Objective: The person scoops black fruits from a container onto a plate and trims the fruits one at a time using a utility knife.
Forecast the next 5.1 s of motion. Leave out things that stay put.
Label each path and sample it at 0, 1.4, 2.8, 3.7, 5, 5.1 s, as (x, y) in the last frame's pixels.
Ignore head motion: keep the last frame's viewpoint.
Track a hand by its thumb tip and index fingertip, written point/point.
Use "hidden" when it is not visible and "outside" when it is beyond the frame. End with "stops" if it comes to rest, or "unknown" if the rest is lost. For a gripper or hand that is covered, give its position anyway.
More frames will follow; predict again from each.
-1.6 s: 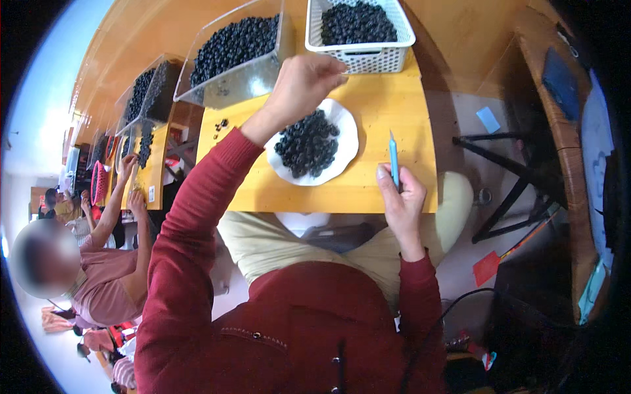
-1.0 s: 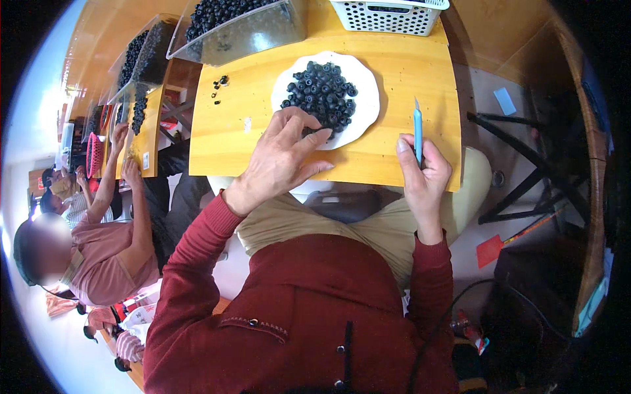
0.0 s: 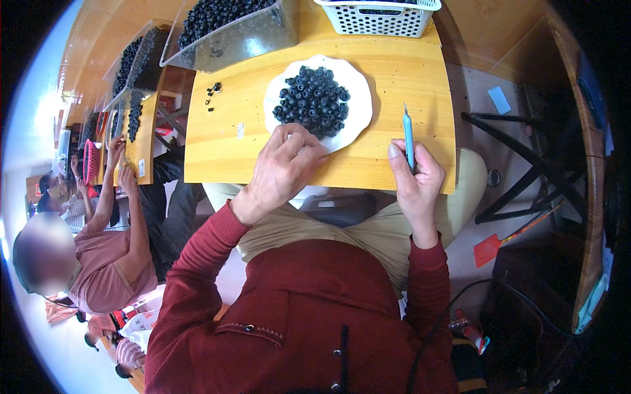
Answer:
blue utility knife: (409, 141) (355, 167) (352, 162) (401, 137) (405, 141) (405, 141)
small black fruit: hidden (315, 143) (327, 167) (363, 46) hidden hidden
left hand: (318, 160)/(321, 150) (300, 145)/(312, 134) (315, 167)/(322, 160) (361, 54)/(358, 40) (320, 140)/(329, 129) (321, 140)/(328, 129)
right hand: (394, 148)/(392, 148) (359, 174)/(363, 161) (347, 178)/(342, 159) (392, 141)/(389, 146) (392, 149)/(392, 148) (392, 148)/(392, 147)

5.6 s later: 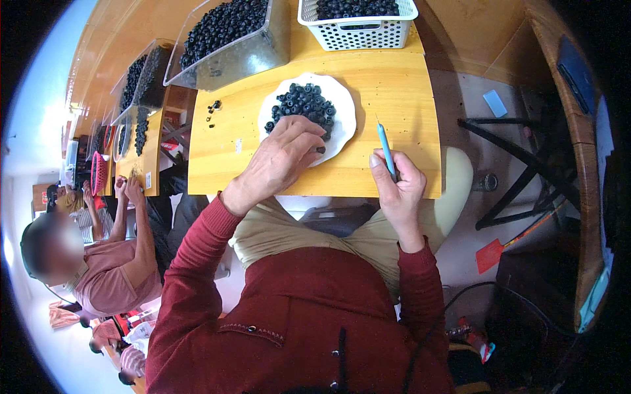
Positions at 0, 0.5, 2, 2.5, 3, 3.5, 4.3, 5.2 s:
blue utility knife: (386, 152) (385, 153) (308, 156) (324, 169) (323, 183) (330, 184) (320, 177) (392, 150)
small black fruit: (320, 150) (314, 148) hidden (298, 166) (298, 164) (302, 168) (309, 178) hidden
left hand: (315, 157)/(318, 145) (312, 156)/(314, 144) (293, 173)/(300, 162) (287, 169)/(295, 158) (286, 165)/(296, 155) (290, 165)/(297, 158) (295, 177)/(306, 167) (338, 6)/outside
right hand: (374, 157)/(376, 158) (373, 157)/(375, 158) (295, 174)/(297, 165) (318, 179)/(324, 171) (321, 189)/(328, 176) (329, 189)/(335, 176) (310, 188)/(314, 178) (382, 156)/(382, 158)

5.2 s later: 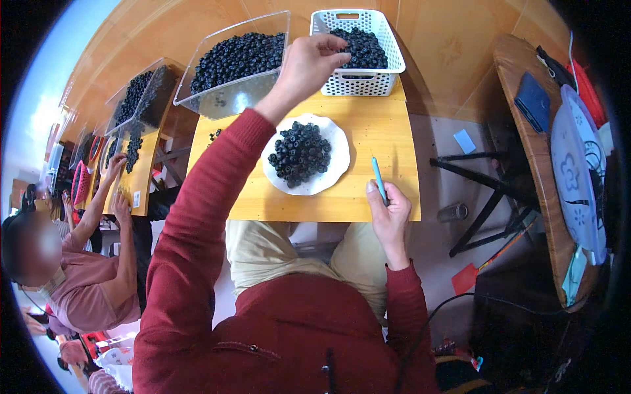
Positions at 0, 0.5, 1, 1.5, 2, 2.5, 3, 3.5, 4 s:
blue utility knife: (379, 180) (381, 182) (382, 182) (383, 182) (386, 182) (382, 184) (308, 184) (310, 181) (318, 189)
left hand: (347, 58)/(342, 50) (297, 165)/(298, 153) (293, 186)/(296, 175) (293, 189)/(294, 182) (293, 191)/(297, 181) (294, 186)/(298, 176) (282, 189)/(287, 179) (282, 192)/(289, 183) (283, 183)/(289, 174)
right hand: (371, 185)/(370, 188) (372, 187)/(372, 188) (372, 188)/(373, 189) (372, 187)/(373, 186) (374, 187)/(377, 188) (371, 188)/(374, 189) (293, 194)/(299, 185) (297, 194)/(297, 191) (313, 196)/(316, 190)

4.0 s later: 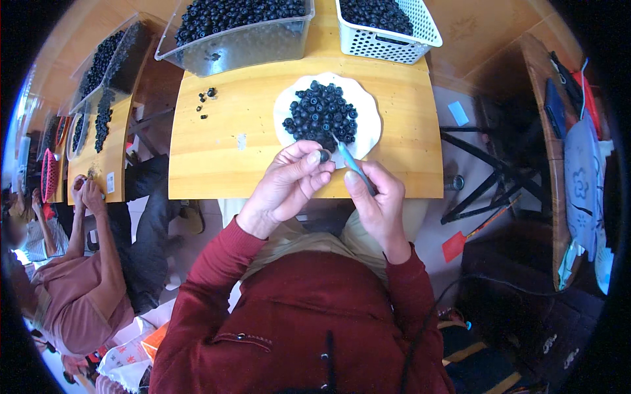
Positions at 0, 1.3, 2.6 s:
blue utility knife: (353, 165) (368, 175) (407, 159)
small black fruit: (323, 156) (338, 154) (349, 165)
left hand: (310, 157)/(317, 146) (324, 153)/(332, 145) (337, 166)/(347, 156)
right hand: (349, 175)/(348, 165) (368, 180)/(368, 167) (408, 165)/(404, 159)

